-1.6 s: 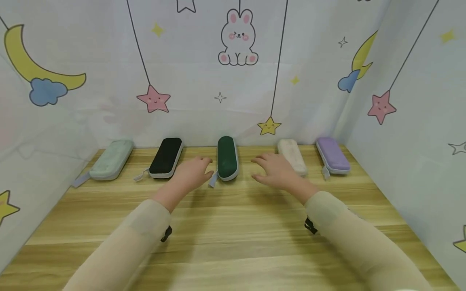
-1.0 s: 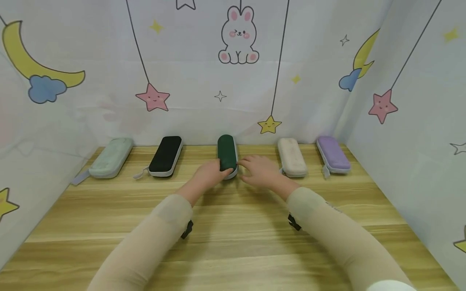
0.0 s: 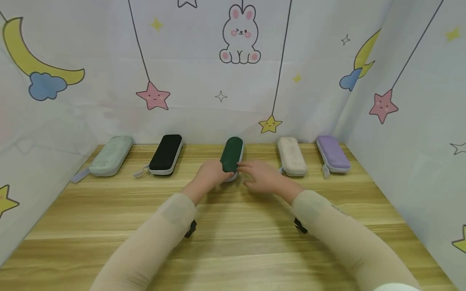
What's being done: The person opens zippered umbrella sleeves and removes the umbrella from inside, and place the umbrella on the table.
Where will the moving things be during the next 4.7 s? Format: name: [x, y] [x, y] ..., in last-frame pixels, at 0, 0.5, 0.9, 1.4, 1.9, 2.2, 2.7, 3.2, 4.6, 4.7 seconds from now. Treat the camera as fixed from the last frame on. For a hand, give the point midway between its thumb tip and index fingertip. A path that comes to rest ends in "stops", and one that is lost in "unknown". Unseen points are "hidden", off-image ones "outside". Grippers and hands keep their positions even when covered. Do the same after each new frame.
dark green zippered case: [232, 158] [232, 165] [233, 172] [233, 183] [232, 191] [233, 193] [235, 198] [235, 199] [238, 188] [238, 190]
left hand: [224, 172] [220, 180] [218, 186] [215, 194] [212, 198] [211, 196] [209, 192] [206, 194] [212, 188] [213, 188]
right hand: [236, 176] [241, 169] [246, 165] [244, 171] [244, 175] [246, 180] [250, 185] [250, 184] [243, 194] [242, 195]

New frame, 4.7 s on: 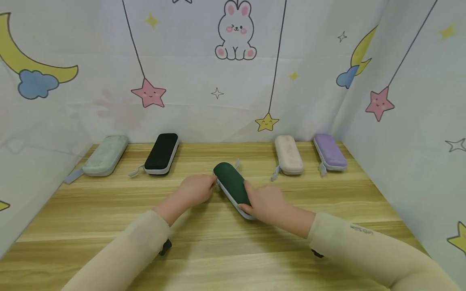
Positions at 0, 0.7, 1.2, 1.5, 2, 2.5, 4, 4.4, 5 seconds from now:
left hand: [209, 186] [207, 187] [211, 191] [208, 200] [212, 215] [220, 218] [218, 181] [219, 186] [217, 187]
right hand: [239, 194] [243, 203] [231, 206] [228, 199] [226, 196] [227, 198] [226, 215] [233, 215] [232, 220]

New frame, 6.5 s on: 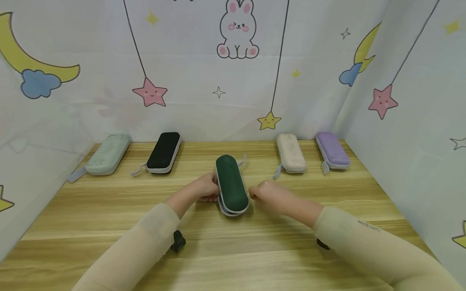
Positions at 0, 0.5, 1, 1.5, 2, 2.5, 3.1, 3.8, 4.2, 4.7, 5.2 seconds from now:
dark green zippered case: [232, 185] [233, 194] [234, 195] [236, 198] [237, 195] [240, 195] [240, 193] [231, 190] [225, 184] [224, 183] [222, 182]
folded dark teal umbrella: hidden hidden hidden [229, 198] [229, 198] [233, 193] [232, 192] [234, 173] [249, 159] [249, 177] [245, 182]
left hand: [213, 189] [213, 194] [215, 196] [219, 191] [214, 188] [217, 187] [218, 187] [211, 181] [202, 179] stops
right hand: [250, 196] [248, 185] [246, 182] [228, 189] [232, 193] [228, 187] [224, 184] [231, 167] [248, 154] [248, 168] [240, 176]

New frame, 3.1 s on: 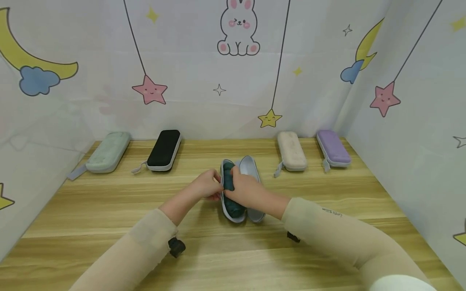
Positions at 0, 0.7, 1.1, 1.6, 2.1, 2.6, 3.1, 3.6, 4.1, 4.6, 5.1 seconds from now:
dark green zippered case: [241, 191] [232, 188] [226, 182] [224, 180] [222, 180] [222, 179] [222, 166] [219, 152] stops
folded dark teal umbrella: [233, 190] [234, 171] [249, 157] [250, 175] [245, 180] [244, 180] [241, 169] [243, 157] [244, 155] stops
left hand: [218, 185] [211, 178] [203, 177] [201, 176] [203, 176] [207, 183] [209, 172] [198, 158] [202, 156] [202, 160] [205, 158]
right hand: [224, 181] [232, 164] [249, 152] [249, 166] [241, 174] [240, 189] [238, 177] [239, 165] [239, 162] stops

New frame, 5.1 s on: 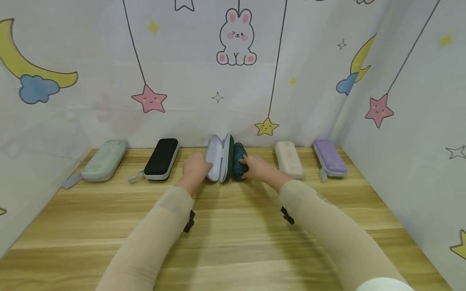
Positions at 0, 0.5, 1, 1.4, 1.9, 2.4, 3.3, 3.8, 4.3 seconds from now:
cream zippered case: [289, 160] [289, 160] [289, 160] [288, 161] [288, 163] [286, 173] [276, 188] [271, 192] [273, 199]
left hand: [204, 167] [201, 164] [216, 158] [231, 178] [239, 190] [244, 193] [248, 203] [243, 209] [240, 209]
right hand: [236, 168] [249, 170] [284, 173] [287, 165] [284, 167] [278, 179] [266, 196] [261, 201] [259, 210]

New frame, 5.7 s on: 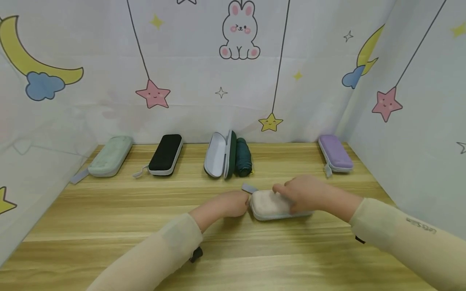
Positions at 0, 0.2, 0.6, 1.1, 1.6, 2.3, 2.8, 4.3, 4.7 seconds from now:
cream zippered case: [280, 205] [283, 204] [283, 205] [282, 205] [281, 205] [278, 204] [274, 195] stops
left hand: [241, 204] [242, 204] [242, 204] [246, 204] [249, 203] [253, 205] [255, 214] [260, 214] [255, 198]
right hand: [279, 201] [278, 203] [279, 202] [273, 200] [268, 198] [266, 194] [263, 180] [269, 191] [267, 213]

